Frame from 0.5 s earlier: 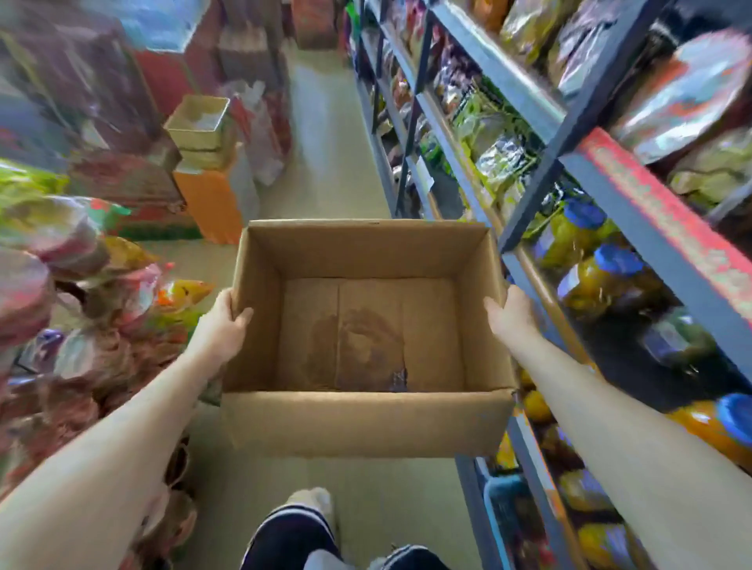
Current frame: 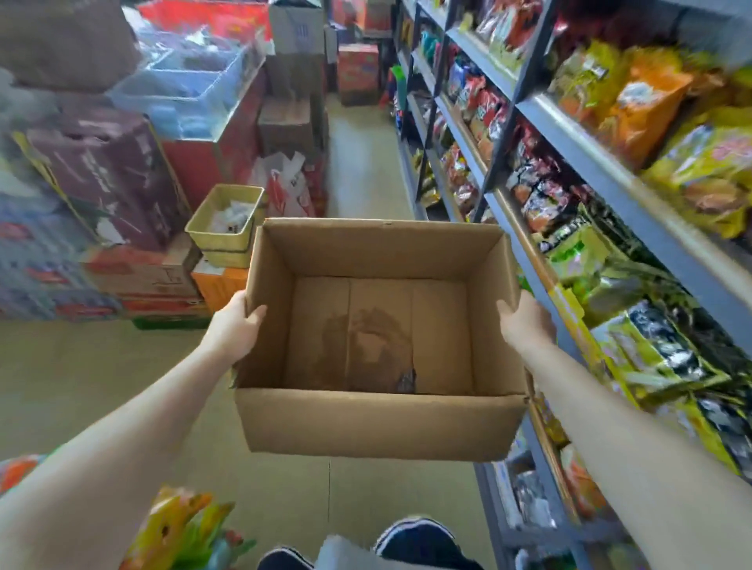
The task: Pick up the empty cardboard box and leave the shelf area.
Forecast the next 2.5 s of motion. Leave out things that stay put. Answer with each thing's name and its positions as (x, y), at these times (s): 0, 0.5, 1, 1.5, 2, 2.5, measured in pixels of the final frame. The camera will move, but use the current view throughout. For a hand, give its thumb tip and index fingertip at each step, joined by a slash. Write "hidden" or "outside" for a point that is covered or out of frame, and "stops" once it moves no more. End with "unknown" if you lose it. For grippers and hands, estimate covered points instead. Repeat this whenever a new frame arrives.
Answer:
empty open cardboard box: (381, 335) (385, 184) (354, 125) (331, 94) (300, 80) (290, 76)
left hand: (263, 305)/(256, 300) (312, 166)/(308, 162) (299, 121)/(289, 111) (286, 95)/(275, 83) (278, 95)/(265, 97) (284, 84)/(270, 96)
right hand: (503, 299)/(517, 296) (454, 155)/(463, 160) (401, 98)/(408, 100) (363, 68)/(369, 69) (323, 59)/(326, 56) (304, 75)/(310, 79)

